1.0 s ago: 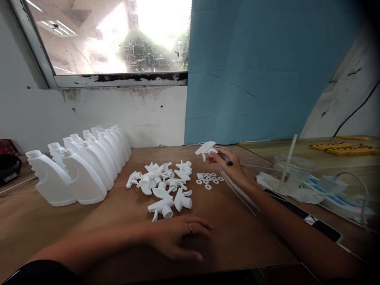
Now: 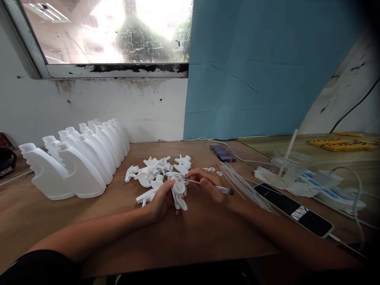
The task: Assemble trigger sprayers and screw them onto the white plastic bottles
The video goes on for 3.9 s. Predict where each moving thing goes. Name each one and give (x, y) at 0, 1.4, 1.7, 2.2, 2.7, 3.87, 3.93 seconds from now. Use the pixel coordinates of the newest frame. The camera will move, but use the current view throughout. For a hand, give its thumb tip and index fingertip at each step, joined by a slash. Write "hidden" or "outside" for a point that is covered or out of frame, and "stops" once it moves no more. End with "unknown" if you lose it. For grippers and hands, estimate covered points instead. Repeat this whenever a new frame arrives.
white trigger sprayer head: (179, 194) (175, 197) (171, 193) (176, 193) (177, 197) (186, 214) (186, 215)
small screwdriver: (215, 188) (214, 190) (210, 200) (226, 168) (209, 183) hidden hidden
left hand: (176, 179)/(181, 188) (176, 181)/(178, 196) (174, 177)/(175, 200) (176, 179)/(181, 194) (176, 180)/(181, 194) (190, 209)/(192, 207) (190, 210)/(191, 208)
right hand: (201, 181)/(189, 181) (195, 185)/(190, 193) (190, 193)/(179, 190) (207, 158)/(200, 164) (191, 189)/(194, 203) (250, 170)/(246, 168) (252, 171)/(247, 169)

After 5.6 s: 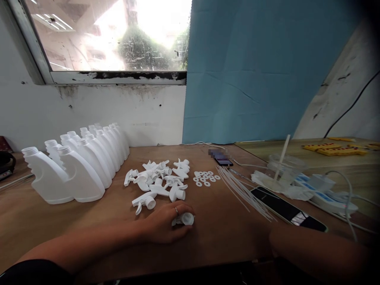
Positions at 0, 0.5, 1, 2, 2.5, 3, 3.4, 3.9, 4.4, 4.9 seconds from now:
white trigger sprayer head: (185, 219) (185, 211) (178, 206) (178, 203) (178, 204) (180, 207) stops
thin translucent dip tube: hidden hidden hidden hidden hidden hidden hidden (217, 161) (194, 179) (200, 161)
left hand: (189, 230)/(195, 217) (188, 216)/(191, 202) (179, 214)/(182, 195) (180, 212)/(180, 195) (179, 212)/(175, 202) (180, 214)/(178, 208) (179, 215)/(179, 204) (180, 216)/(180, 206) (180, 216)/(182, 195) (181, 217)/(182, 200)

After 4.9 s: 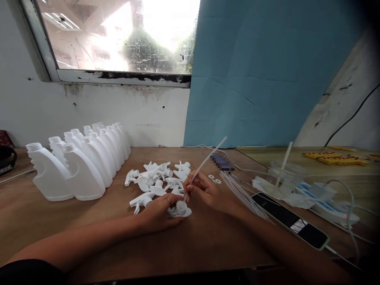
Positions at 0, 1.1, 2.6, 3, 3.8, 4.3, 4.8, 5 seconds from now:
white trigger sprayer head: (180, 210) (181, 211) (235, 145) (237, 149) (191, 181) (192, 185) stops
thin translucent dip tube: (204, 164) (195, 176) (198, 154) (198, 155) hidden hidden hidden hidden
white plastic bottle: (85, 176) (85, 176) (93, 166) (144, 178) (137, 193) (138, 194) (140, 196) (141, 197)
left hand: (181, 220)/(184, 203) (183, 219)/(183, 205) (106, 168)/(84, 157) (148, 182)/(147, 165) (154, 199)/(159, 181) (156, 202)/(161, 184) (159, 204)/(163, 185) (160, 205)/(163, 186)
right hand: (188, 186)/(190, 186) (181, 202)/(183, 207) (235, 150)/(229, 147) (239, 152)/(234, 149) (184, 192)/(182, 179) (181, 196)/(181, 180) (180, 195)/(183, 181) (181, 195)/(184, 183)

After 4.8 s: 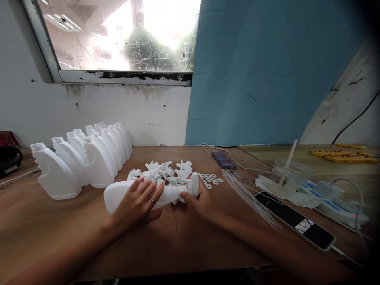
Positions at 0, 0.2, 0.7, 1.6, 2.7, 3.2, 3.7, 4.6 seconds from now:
white trigger sprayer head: (193, 185) (194, 185) (193, 187) (196, 187) (214, 168) (203, 134) (198, 119) (197, 121)
white plastic bottle: (141, 195) (143, 196) (142, 197) (145, 200) (166, 186) (163, 168) (194, 143) (186, 142)
left hand: (161, 202)/(164, 184) (162, 204)/(164, 186) (162, 205)/(166, 186) (163, 208)/(167, 187) (163, 208)/(163, 172) (160, 195)/(150, 163) (143, 176)/(142, 166) (146, 182)/(148, 174)
right hand: (181, 194)/(185, 180) (183, 194)/(186, 182) (181, 198)/(187, 183) (185, 211)/(185, 177) (198, 180)/(196, 158) (172, 172)/(176, 158) (195, 143)/(199, 135) (183, 143)/(192, 137)

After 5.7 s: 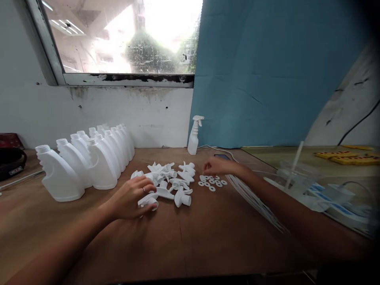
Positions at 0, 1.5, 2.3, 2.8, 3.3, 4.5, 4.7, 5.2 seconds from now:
white trigger sprayer head: (148, 201) (175, 213) stops
thin translucent dip tube: hidden hidden hidden (231, 177) (235, 176) (203, 167) (191, 171) (188, 166)
left hand: (154, 202)/(156, 194) (176, 225)/(180, 210) (172, 219)/(179, 209) (170, 220)/(177, 209) (172, 220)/(178, 201) (176, 219)/(181, 203) (179, 220)/(183, 210) (178, 220)/(183, 209)
right hand: (204, 174)/(206, 174) (186, 216)/(178, 209) (222, 168)/(225, 173) (233, 180)/(239, 184) (230, 164)/(226, 162) (190, 191)/(193, 196) (179, 193)/(183, 199) (178, 200)/(182, 205)

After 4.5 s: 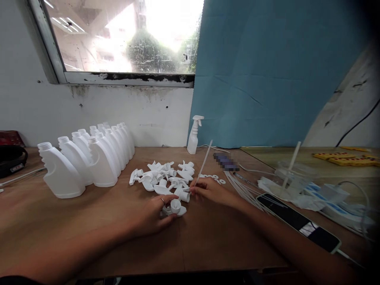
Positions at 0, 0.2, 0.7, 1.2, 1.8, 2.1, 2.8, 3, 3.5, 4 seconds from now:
white trigger sprayer head: (175, 208) (177, 208) (177, 209) (176, 212) (175, 213) (202, 177) (250, 142) (248, 143) (248, 144) (195, 171)
thin translucent dip tube: (202, 166) (190, 169) (188, 165) (182, 174) (171, 162) (200, 155) (206, 158) (203, 157) (202, 158) hidden
white plastic bottle: (104, 165) (104, 165) (104, 165) (104, 165) (104, 165) (105, 164) (145, 174) (138, 176) (137, 178) (147, 189)
left hand: (175, 216)/(180, 201) (177, 216)/(182, 207) (176, 216)/(182, 206) (176, 220)/(179, 213) (174, 217)/(175, 206) (120, 152)/(96, 137) (149, 179)/(148, 160) (148, 182)/(150, 168) (149, 182)/(150, 167) (157, 195)/(165, 178)
right hand: (189, 189)/(192, 194) (178, 190)/(182, 196) (177, 197)/(181, 202) (174, 205)/(181, 210) (181, 212)/(171, 211) (203, 179)/(203, 168) (248, 148)/(238, 148) (245, 148)/(238, 149) (244, 148)/(238, 148) (193, 182)/(191, 177)

